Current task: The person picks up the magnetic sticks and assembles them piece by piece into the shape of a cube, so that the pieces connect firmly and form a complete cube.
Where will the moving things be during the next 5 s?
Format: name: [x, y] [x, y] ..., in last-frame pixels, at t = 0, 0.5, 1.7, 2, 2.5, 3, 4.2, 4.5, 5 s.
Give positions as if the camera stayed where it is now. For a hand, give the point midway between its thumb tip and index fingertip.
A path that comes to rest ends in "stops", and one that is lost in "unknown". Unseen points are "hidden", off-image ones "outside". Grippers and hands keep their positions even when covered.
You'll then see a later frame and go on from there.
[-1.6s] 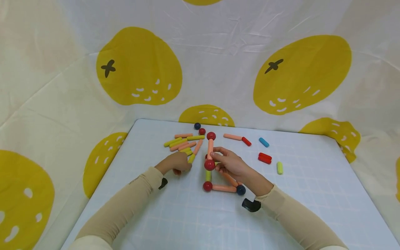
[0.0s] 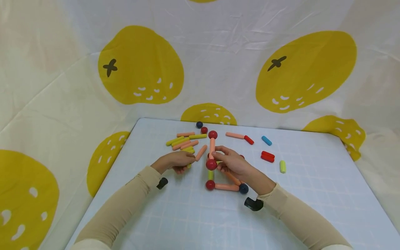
long yellow magnetic stick: [190, 163] [192, 160] [200, 177] [201, 177] [206, 175] [210, 174] [212, 175] [212, 176] [225, 181]
left hand: [195, 162] [194, 158] [197, 183] [200, 183] [204, 180] [211, 175] [216, 144] [214, 152] [207, 161]
right hand: [211, 152] [211, 152] [210, 150] [210, 150] [211, 149] [212, 150] [219, 164] [235, 185] [243, 174]

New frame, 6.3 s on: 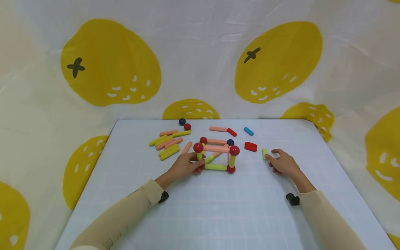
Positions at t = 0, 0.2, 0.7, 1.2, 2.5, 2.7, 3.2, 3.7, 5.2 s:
short lime magnetic stick: [265, 153] [265, 154] [261, 156] [246, 169] [212, 158] [211, 159] [211, 160] [211, 160] [211, 156]
long pink magnetic stick: [218, 128] [218, 128] [218, 128] [218, 128] [218, 128] [218, 128] [218, 128] [218, 128] [237, 130]
left hand: [204, 162] [205, 163] [205, 159] [203, 148] [207, 149] stops
right hand: [270, 156] [268, 158] [265, 160] [248, 171] [214, 163] [212, 164] [225, 172] [240, 139] [242, 132]

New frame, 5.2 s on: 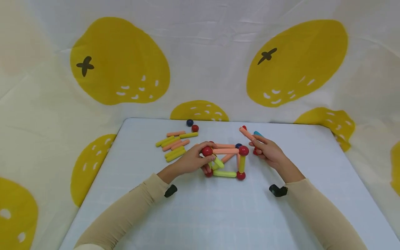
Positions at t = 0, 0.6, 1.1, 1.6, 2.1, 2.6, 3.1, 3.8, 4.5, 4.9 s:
long pink magnetic stick: [248, 135] [249, 158] [235, 174] [234, 178] [236, 200] [236, 200] [234, 199] [237, 176] [233, 172] [232, 169]
right hand: [253, 137] [254, 161] [241, 177] [237, 181] [234, 195] [234, 196] [239, 200] [241, 178] [234, 177] [235, 176]

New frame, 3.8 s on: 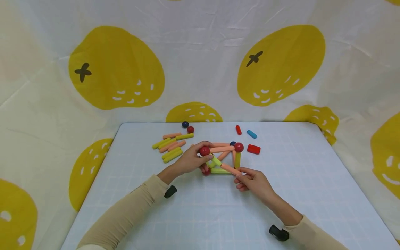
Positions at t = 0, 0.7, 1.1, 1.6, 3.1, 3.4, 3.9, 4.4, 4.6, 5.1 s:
long yellow magnetic stick: [238, 160] [239, 159] [240, 159] [237, 159] [229, 168] [224, 170] [222, 164] stops
short lime magnetic stick: [217, 161] [215, 160] [217, 160] [217, 160] [205, 154] [205, 149] [206, 144] stops
long pink magnetic stick: [232, 170] [227, 167] [227, 165] [228, 166] [217, 166] [213, 163] [211, 160] stops
left hand: [213, 153] [215, 156] [216, 157] [214, 158] [207, 159] [207, 154] [207, 149] stops
right hand: [236, 173] [229, 173] [231, 172] [241, 172] [222, 171] [218, 173] [214, 165] [213, 164] stops

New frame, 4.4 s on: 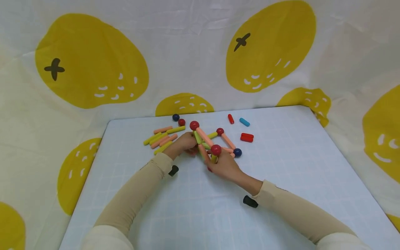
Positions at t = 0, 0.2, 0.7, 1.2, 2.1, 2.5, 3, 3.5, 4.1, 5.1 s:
long yellow magnetic stick: [214, 158] [214, 158] [213, 157] [211, 160] [206, 154] [208, 153] stops
bunch of pink and yellow magnetic sticks: [163, 142] [163, 142] [163, 142] [163, 142] [163, 142] [164, 144] [165, 146] [166, 148] [167, 147] [178, 167]
left hand: [200, 141] [200, 140] [199, 140] [200, 139] [208, 137] [191, 133] [180, 143] [174, 155] [169, 146] [181, 171]

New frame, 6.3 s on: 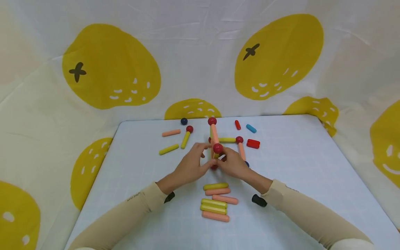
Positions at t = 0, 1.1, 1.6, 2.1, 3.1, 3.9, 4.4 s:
magnetic stick-and-ball frame: [224, 148] [209, 149] [209, 149] [209, 149] [209, 150] [201, 154] [192, 156]
long yellow magnetic stick: [216, 156] [198, 158] [198, 158] [198, 159] [198, 162] [188, 167] [179, 171]
long yellow magnetic stick: [216, 186] [216, 186] [215, 186] [212, 185] [215, 150] [203, 156] [193, 158]
left hand: [216, 159] [200, 150] [200, 147] [200, 147] [205, 152] [195, 159] [187, 163]
right hand: [212, 158] [228, 153] [225, 182] [219, 183] [222, 152] [219, 162] [213, 139]

